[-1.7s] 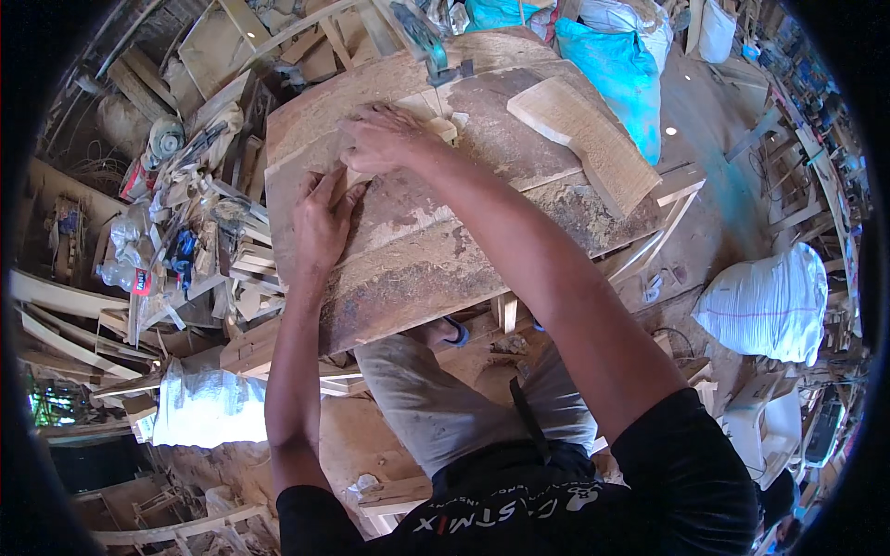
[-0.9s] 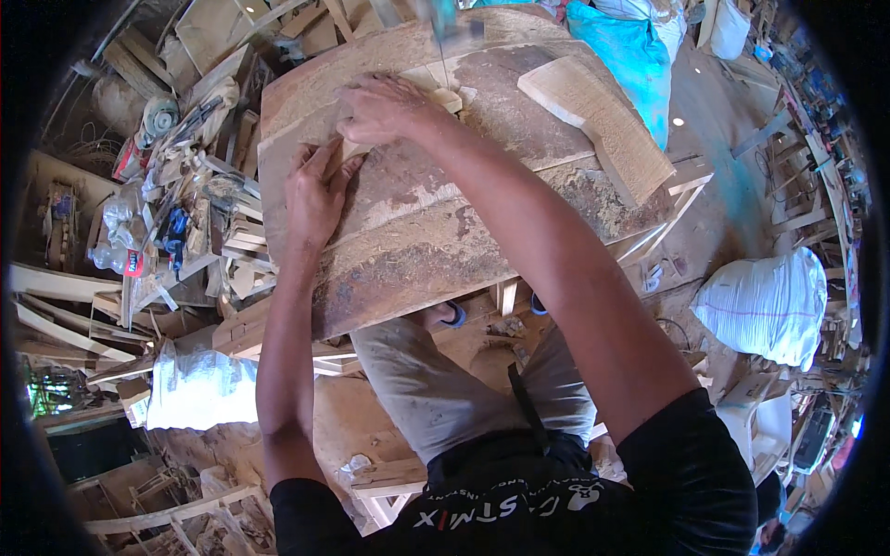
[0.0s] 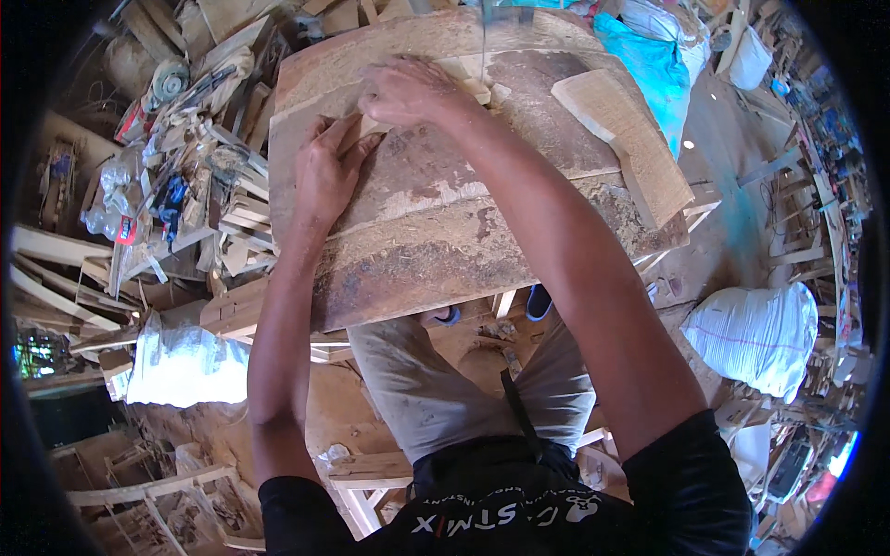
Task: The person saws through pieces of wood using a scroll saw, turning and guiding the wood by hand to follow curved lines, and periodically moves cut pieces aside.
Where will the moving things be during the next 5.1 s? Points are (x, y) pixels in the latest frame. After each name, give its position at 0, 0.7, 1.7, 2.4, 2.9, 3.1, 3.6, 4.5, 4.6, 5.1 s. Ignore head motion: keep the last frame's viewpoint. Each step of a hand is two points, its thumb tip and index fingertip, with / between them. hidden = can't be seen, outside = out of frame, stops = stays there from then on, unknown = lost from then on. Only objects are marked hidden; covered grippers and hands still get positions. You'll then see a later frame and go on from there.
small shaped wood piece: (417, 106) (410, 95) (412, 102) (421, 244) (654, 410) (635, 433) (639, 421) (671, 417) (675, 413) (685, 403)
left hand: (371, 139)/(357, 115) (375, 137)/(358, 113) (367, 140)/(351, 120) (399, 263)/(404, 217) (261, 208)/(235, 193) (259, 212)/(243, 208) (254, 216)/(238, 215) (275, 207)/(255, 205) (277, 202)/(255, 201) (269, 197)/(246, 194)
right hand: (368, 102)/(368, 66) (367, 97)/(367, 61) (360, 105)/(362, 70) (453, 263)/(440, 216) (641, 412)/(645, 419) (627, 431)/(625, 439) (628, 413)/(630, 429) (663, 413)/(660, 422) (669, 409)/(667, 419) (678, 395)/(681, 411)

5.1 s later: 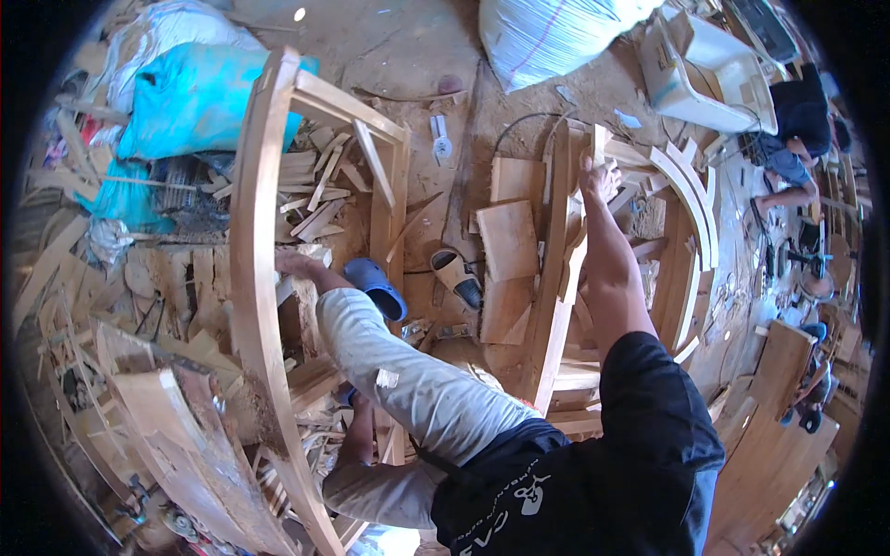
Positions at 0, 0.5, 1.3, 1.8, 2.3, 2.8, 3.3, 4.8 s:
wide wooden board with curved edge: (156, 410) (156, 410) (218, 442) (248, 480) (236, 456) (229, 449) (226, 441) (218, 425)
left hand: (244, 532)/(245, 533) (266, 540)/(267, 539) (269, 512)/(237, 512) (212, 499)/(199, 486) (170, 454)/(156, 449) (166, 447)/(151, 444) (164, 445)/(149, 440) (157, 443)/(151, 436)
right hand: (583, 159)/(608, 159) (215, 385)/(186, 345) (222, 459)/(183, 430) (321, 525)/(251, 516) (260, 520)/(222, 500) (243, 514)/(209, 495) (231, 504)/(207, 492) (207, 483)/(195, 477)

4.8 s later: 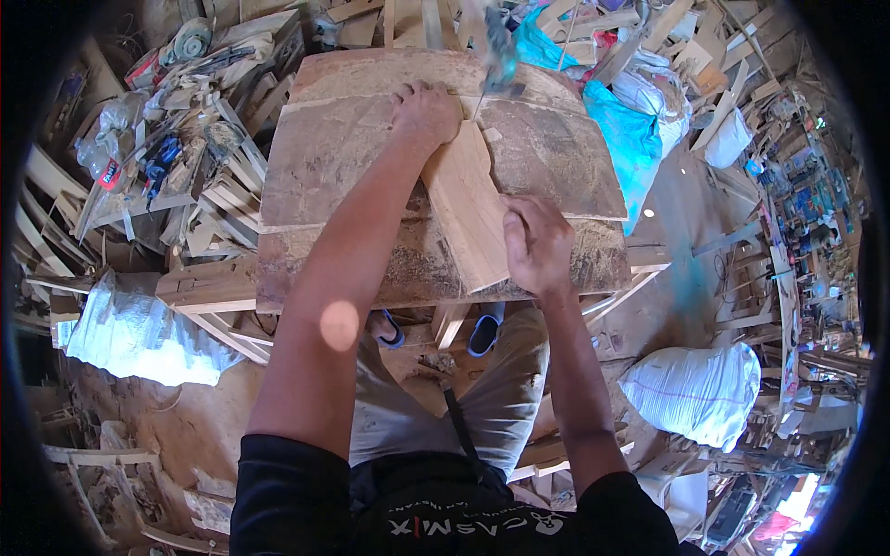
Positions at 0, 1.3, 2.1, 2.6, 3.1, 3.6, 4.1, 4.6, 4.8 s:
wide wooden board with curved edge: (466, 206) (467, 197) (466, 193) (466, 190) (463, 187) (464, 185) (465, 180) stops
left hand: (447, 106)/(434, 90) (443, 99)/(432, 86) (443, 95)/(435, 82) (444, 93)/(435, 82) (443, 94)/(434, 81) (443, 93)/(435, 80) (442, 89)/(434, 77) stops
right hand: (505, 219)/(508, 200) (509, 205)/(507, 191) (505, 201)/(504, 185) (506, 197)/(505, 180) (510, 190)/(503, 177) (509, 189)/(504, 176) (508, 186)/(503, 172) stops

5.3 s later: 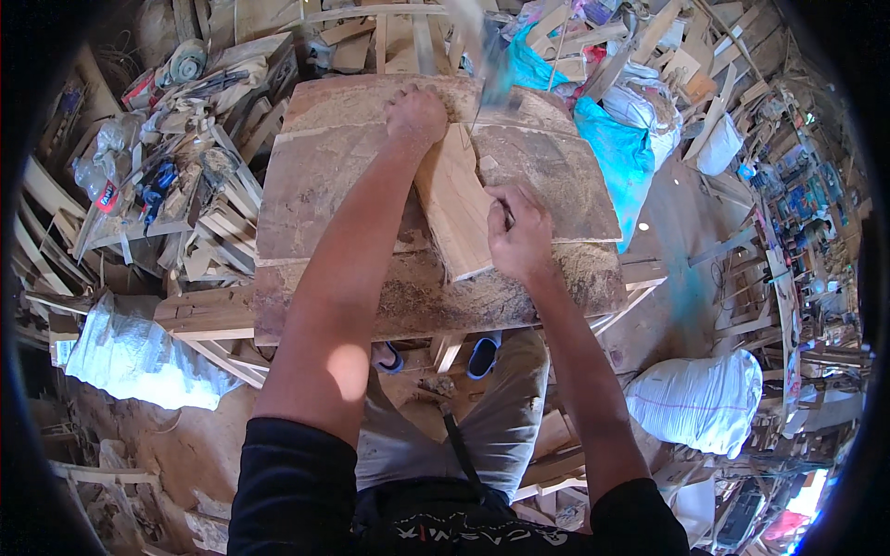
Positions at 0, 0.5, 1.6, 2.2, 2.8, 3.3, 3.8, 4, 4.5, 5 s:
wide wooden board with curved edge: (453, 202) (451, 200) (450, 192) (447, 192) (447, 188) (447, 187) (446, 182) stops
left hand: (432, 107)/(425, 98) (432, 107)/(427, 98) (432, 99)/(425, 88) (432, 97)/(426, 87) (433, 96)/(425, 88) (434, 93)/(428, 85) (435, 91)/(430, 82) (435, 92)/(430, 85) (438, 89)/(435, 83) (442, 85)/(440, 81)
right hand: (498, 206)/(494, 191) (497, 202)/(496, 185) (490, 198)/(490, 179) (488, 195)/(488, 178) (487, 193)/(488, 176) (487, 190)/(488, 174) (484, 188)/(486, 168) stops

